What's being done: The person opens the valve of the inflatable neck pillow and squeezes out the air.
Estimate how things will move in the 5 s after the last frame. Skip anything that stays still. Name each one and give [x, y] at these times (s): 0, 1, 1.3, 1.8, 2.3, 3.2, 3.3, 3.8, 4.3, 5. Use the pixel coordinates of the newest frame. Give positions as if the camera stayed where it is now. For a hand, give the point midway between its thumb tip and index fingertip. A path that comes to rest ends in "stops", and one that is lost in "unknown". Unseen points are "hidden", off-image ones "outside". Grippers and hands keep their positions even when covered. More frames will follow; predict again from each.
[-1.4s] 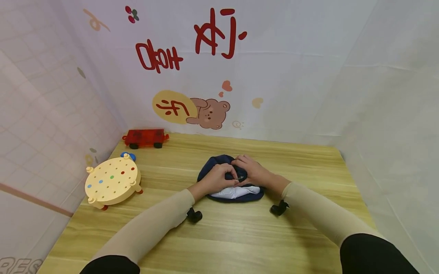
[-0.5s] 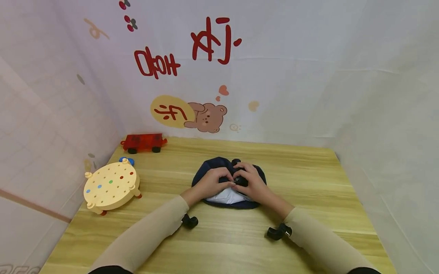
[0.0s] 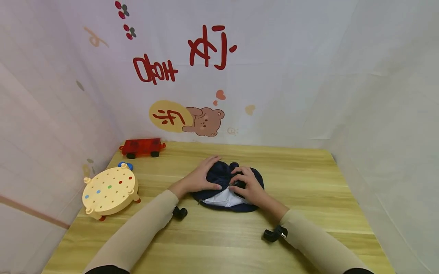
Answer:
left hand: [222, 172] [233, 184] [232, 184] [231, 185] [230, 185] [232, 184] [231, 184] [231, 184] [231, 184] [235, 181]

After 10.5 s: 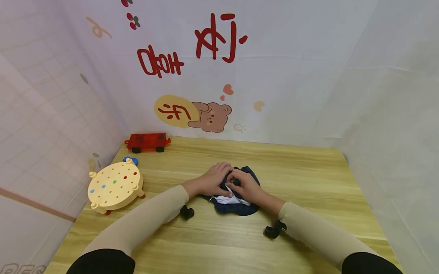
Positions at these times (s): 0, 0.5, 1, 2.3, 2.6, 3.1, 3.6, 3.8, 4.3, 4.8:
left hand: [234, 185] [234, 185] [232, 187] [233, 186] [233, 187] [233, 187] [233, 187] [229, 182] [222, 171] [222, 173]
right hand: [227, 185] [227, 185] [229, 187] [228, 187] [227, 187] [228, 187] [228, 187] [234, 182] [246, 170] [247, 172]

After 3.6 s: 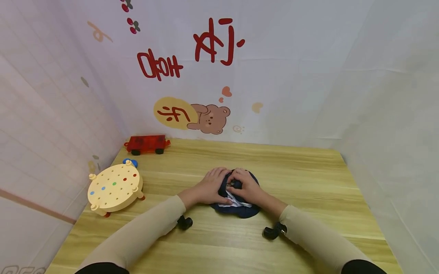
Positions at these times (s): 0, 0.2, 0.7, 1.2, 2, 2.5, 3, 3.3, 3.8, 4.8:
navy inflatable neck pillow: [235, 193] [232, 193] [231, 193] [231, 193] [233, 181] stops
left hand: [232, 188] [227, 183] [221, 172] [221, 175] [200, 166] [199, 165] [222, 192] [222, 191] [215, 193] [214, 187]
right hand: [227, 188] [233, 183] [244, 171] [246, 173] [268, 167] [268, 164] [246, 189] [245, 191] [255, 190] [253, 189]

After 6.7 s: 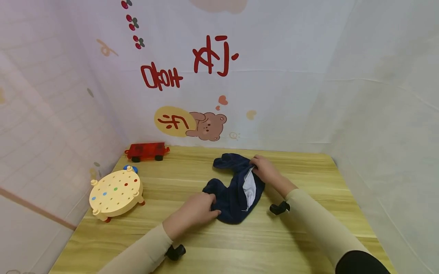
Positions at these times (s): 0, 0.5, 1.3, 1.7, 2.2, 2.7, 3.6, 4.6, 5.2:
navy inflatable neck pillow: [239, 189] [240, 192] [229, 189] [232, 187] [231, 188] [233, 187] [230, 187] [230, 184] [230, 183]
left hand: [216, 210] [220, 199] [242, 217] [212, 205] [195, 197] [189, 198] [198, 204] [197, 206] [201, 206]
right hand: [251, 169] [251, 172] [248, 180] [247, 208] [268, 207] [265, 201] [239, 179] [244, 176] [244, 175]

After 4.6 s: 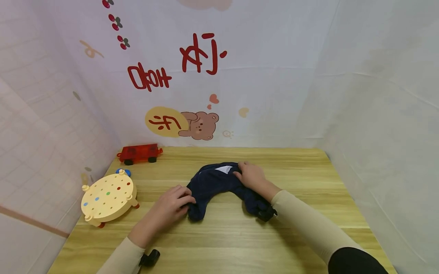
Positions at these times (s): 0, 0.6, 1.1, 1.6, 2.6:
navy inflatable neck pillow: [224, 183] [224, 181] [222, 180] [220, 182] [227, 171]
left hand: [192, 207] [195, 207] [190, 210] [183, 230] [210, 187]
right hand: [238, 174] [238, 173] [239, 172] [240, 172] [240, 186]

